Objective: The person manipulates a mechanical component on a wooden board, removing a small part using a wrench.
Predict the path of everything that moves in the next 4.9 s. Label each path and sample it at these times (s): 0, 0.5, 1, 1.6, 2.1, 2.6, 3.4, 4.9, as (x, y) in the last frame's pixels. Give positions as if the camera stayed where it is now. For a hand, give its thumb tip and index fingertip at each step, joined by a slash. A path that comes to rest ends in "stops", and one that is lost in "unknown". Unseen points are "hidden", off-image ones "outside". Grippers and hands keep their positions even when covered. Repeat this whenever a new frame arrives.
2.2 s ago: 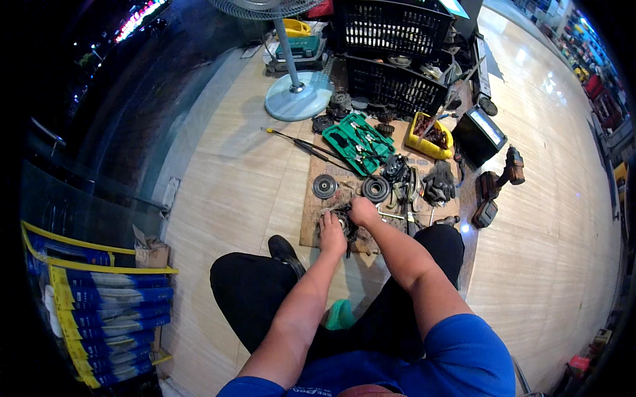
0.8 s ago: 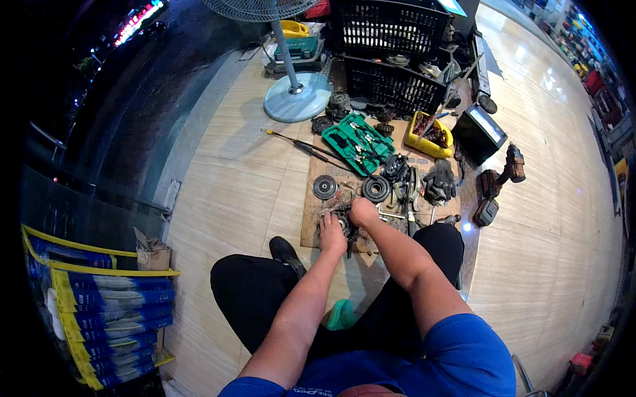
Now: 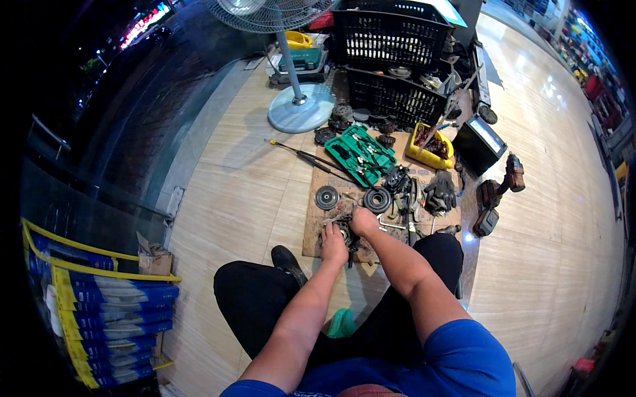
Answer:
small metal socket wrench: (355, 207) (355, 208) (363, 194) (354, 206) (349, 223) (347, 223) hidden (344, 220)
right hand: (349, 222)/(356, 219) (348, 220)/(357, 220) (357, 206)/(366, 205) (356, 213)/(357, 206) (350, 229)/(351, 220) (348, 211)/(345, 220) (338, 230)/(336, 218) (342, 214)/(339, 214)

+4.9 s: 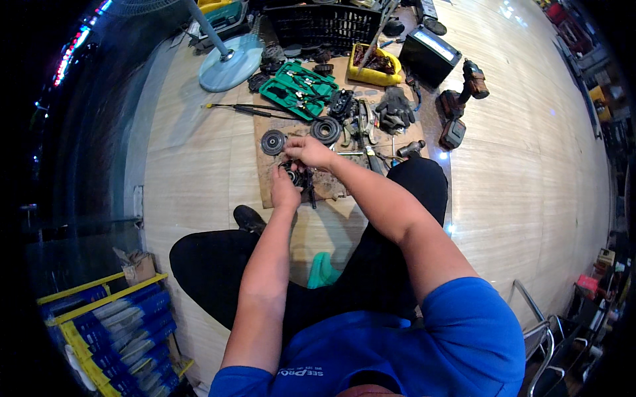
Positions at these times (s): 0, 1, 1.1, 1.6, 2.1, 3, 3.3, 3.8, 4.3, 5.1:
right hand: (286, 153)/(284, 154) (293, 171)/(291, 158) (285, 164)/(290, 153) (289, 159)/(285, 153) (292, 169)/(281, 154) (297, 178)/(287, 162) (297, 178)/(286, 163) (301, 173)/(290, 157) (301, 172)/(295, 157) (292, 156)/(297, 152)

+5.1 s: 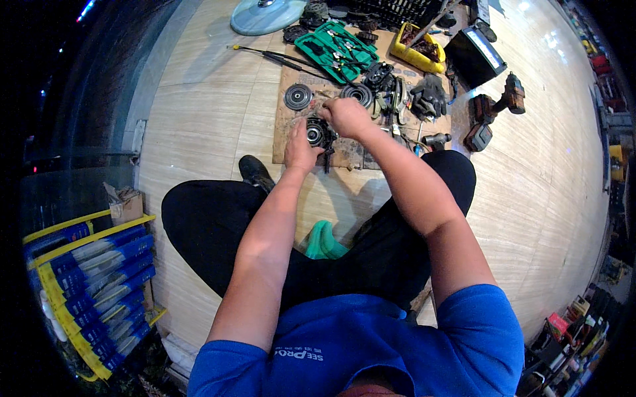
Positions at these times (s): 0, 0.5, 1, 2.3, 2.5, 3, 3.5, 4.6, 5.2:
small metal socket wrench: (324, 112) (324, 119) (326, 118) (326, 117) (322, 111) (330, 115) (326, 125) (328, 119) (315, 122)
right hand: (322, 114)/(328, 112) (325, 128)/(320, 121) (321, 128)/(327, 112) (325, 129)/(323, 112) (316, 115)/(327, 113) (330, 123)/(329, 116) (325, 132)/(318, 123) (326, 123)/(329, 118) (318, 122)/(311, 119)

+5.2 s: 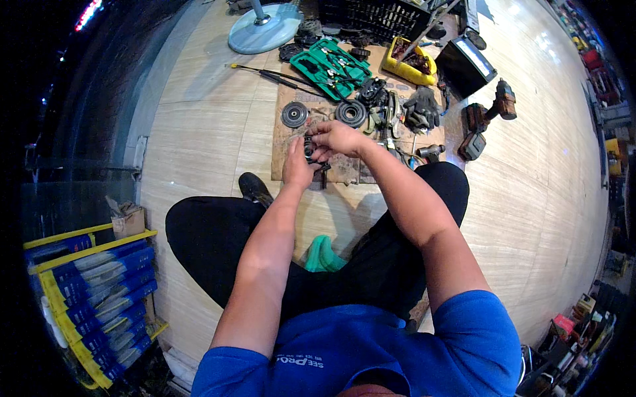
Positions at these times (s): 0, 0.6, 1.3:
small metal socket wrench: (312, 139) (313, 123) (323, 130)
right hand: (314, 139)/(308, 136) (310, 126)/(320, 124) (320, 133)/(322, 130)

